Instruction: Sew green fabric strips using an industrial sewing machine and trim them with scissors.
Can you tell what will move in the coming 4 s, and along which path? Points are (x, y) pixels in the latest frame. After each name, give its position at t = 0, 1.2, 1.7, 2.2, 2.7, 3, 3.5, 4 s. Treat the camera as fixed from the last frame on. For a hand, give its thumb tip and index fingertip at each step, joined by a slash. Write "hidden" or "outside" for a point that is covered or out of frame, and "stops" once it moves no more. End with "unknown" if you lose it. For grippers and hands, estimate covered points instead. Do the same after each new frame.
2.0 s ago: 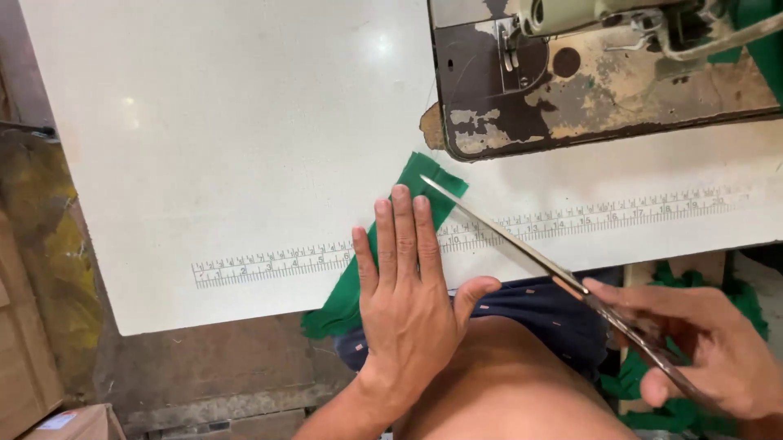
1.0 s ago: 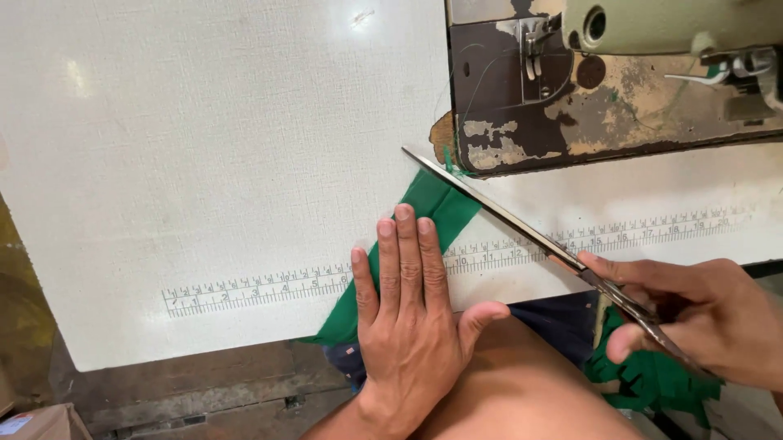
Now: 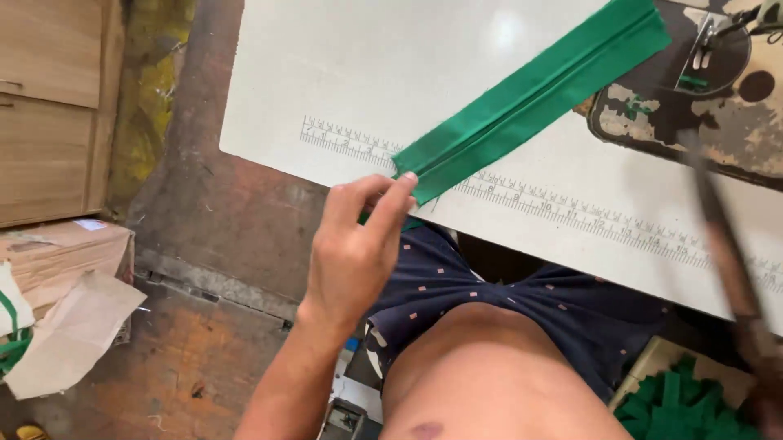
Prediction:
large metal scissors: hidden (519, 294) (512, 294) (506, 280) (513, 291) (511, 288) (518, 286) (522, 280)
green zipper panel with sewn fabric sides: (520, 108) (499, 104) (499, 103) (495, 102) (494, 102) (475, 99) (463, 99) (466, 99)
left hand: (411, 197)/(417, 178) (384, 188)/(382, 177) (389, 174)/(390, 162) (393, 167)/(390, 164) (391, 167)/(401, 145) (394, 166)/(399, 144) stops

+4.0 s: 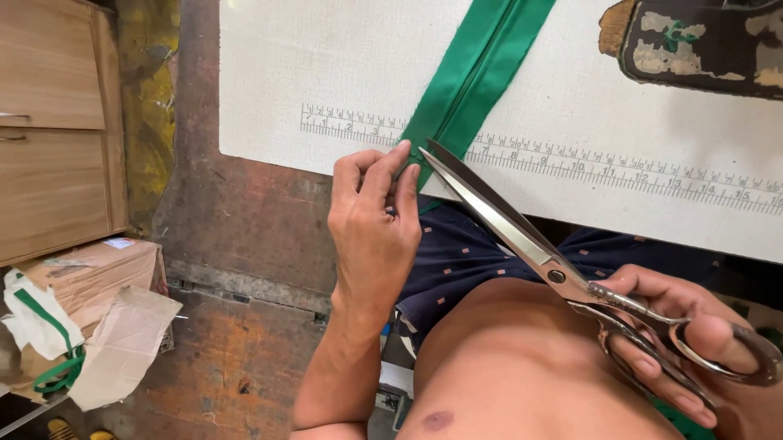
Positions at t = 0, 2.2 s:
large metal scissors: (560, 276) outside
right hand: (704, 326)/(602, 303) outside

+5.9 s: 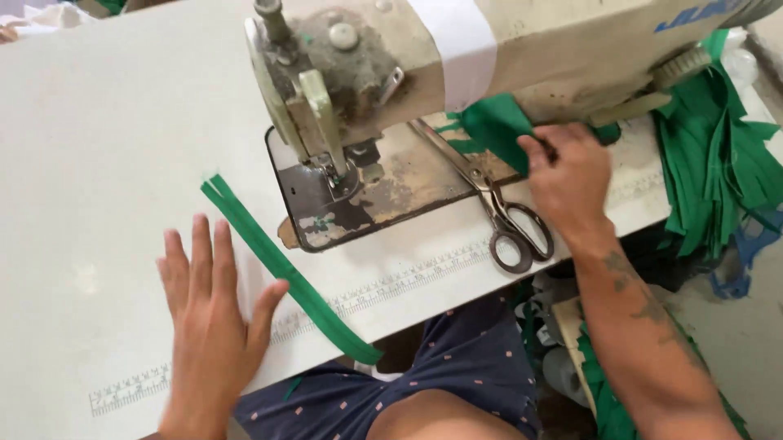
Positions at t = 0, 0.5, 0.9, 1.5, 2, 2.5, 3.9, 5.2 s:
narrow green zipper: (284, 271) (284, 271) (284, 271) (284, 271) (284, 271) (284, 271) (284, 271) (315, 257)
green fabric strip: (504, 127) (412, 298) (403, 307) (416, 301) (404, 302) (400, 279) (345, 315) (334, 267)
left hand: (283, 288)/(220, 223) (357, 298)/(356, 275) (391, 331)/(387, 298) (375, 315)/(374, 307) (372, 306)/(372, 311) (354, 316)/(375, 297) (246, 251)/(247, 260) (254, 214)/(255, 218)
right hand: (521, 139)/(533, 133) (475, 392)/(478, 396) (410, 286)/(388, 259) (403, 302)/(402, 299) (397, 298)/(398, 290) (395, 276)/(396, 258) (370, 384)/(385, 395) (391, 361)/(397, 356)

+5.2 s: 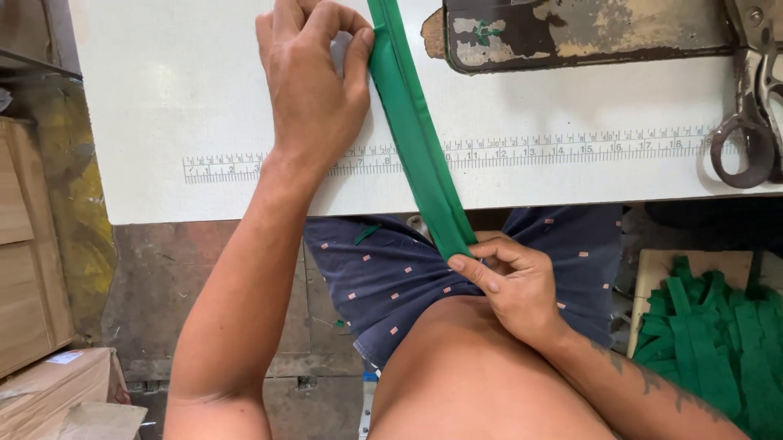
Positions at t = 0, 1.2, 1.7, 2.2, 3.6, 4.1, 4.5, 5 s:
narrow green zipper: (425, 116) (451, 117) (447, 114) (493, 99) (538, 52) (545, 78) (535, 39) (510, 52)
green fabric strip: (414, 141) (424, 127) (424, 127) (469, 186) (475, 177) stops
right hand: (455, 261)/(463, 258) (467, 225)/(481, 239) (468, 239)/(513, 230) (528, 209)/(536, 177) (471, 222)/(475, 126) (471, 222)/(474, 129) (468, 222)/(472, 124) (465, 218)/(473, 118)

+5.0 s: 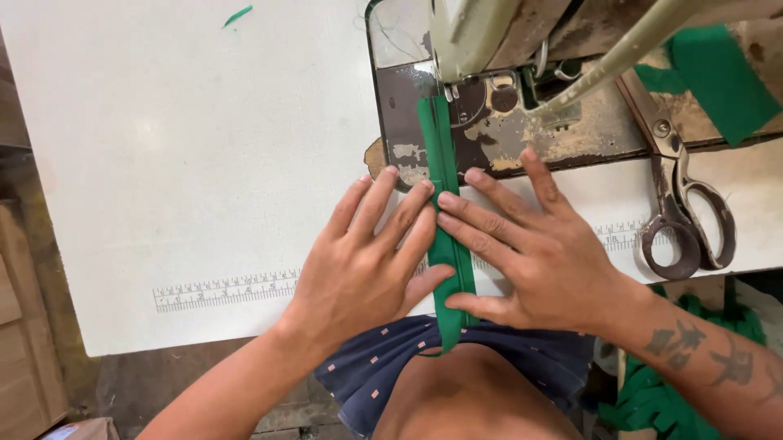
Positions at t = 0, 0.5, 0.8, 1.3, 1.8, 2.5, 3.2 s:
narrow green zipper: (448, 208) (468, 202) (468, 201) (469, 200) (466, 199) (462, 207) (465, 213)
green fabric strip: (445, 266) (454, 245) (454, 241) (448, 239) (444, 238) (446, 244) (449, 247)
left hand: (457, 267)/(432, 201) (462, 213)/(438, 141) (462, 201)/(441, 132) (463, 196)/(441, 132) (458, 193)/(439, 126) (450, 192)/(433, 127) (456, 198)/(440, 127)
right hand: (441, 302)/(437, 210) (458, 245)/(448, 156) (462, 239)/(455, 150) (452, 237)/(452, 146) (444, 227)/(443, 138) (449, 220)/(435, 140) (450, 234)/(436, 155)

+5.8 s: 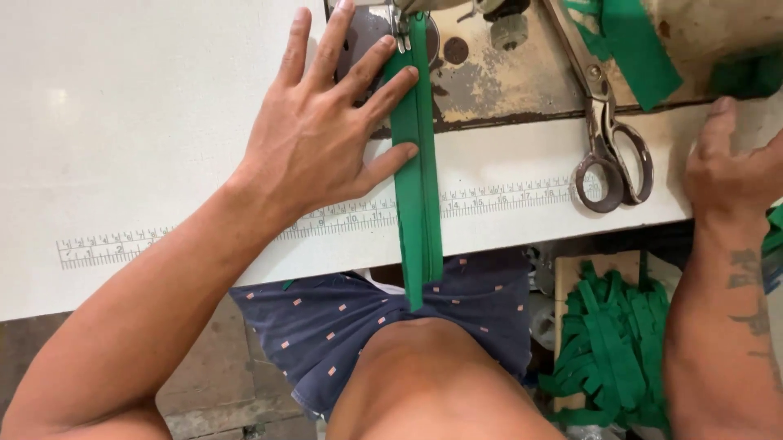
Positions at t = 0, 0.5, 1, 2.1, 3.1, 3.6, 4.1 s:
narrow green zipper: (426, 147) (432, 151) (440, 155) (439, 156) (441, 147) (440, 143) (437, 116)
green fabric strip: (407, 177) (413, 174) (417, 170) (422, 175) (423, 166) (422, 152) (417, 119)
left hand: (425, 155)/(419, 68) (422, 152)/(420, 66) (440, 283)/(437, 282) (399, 147)/(400, 124) (430, 183)/(419, 131) (432, 178)/(419, 117) (423, 143)/(411, 76)

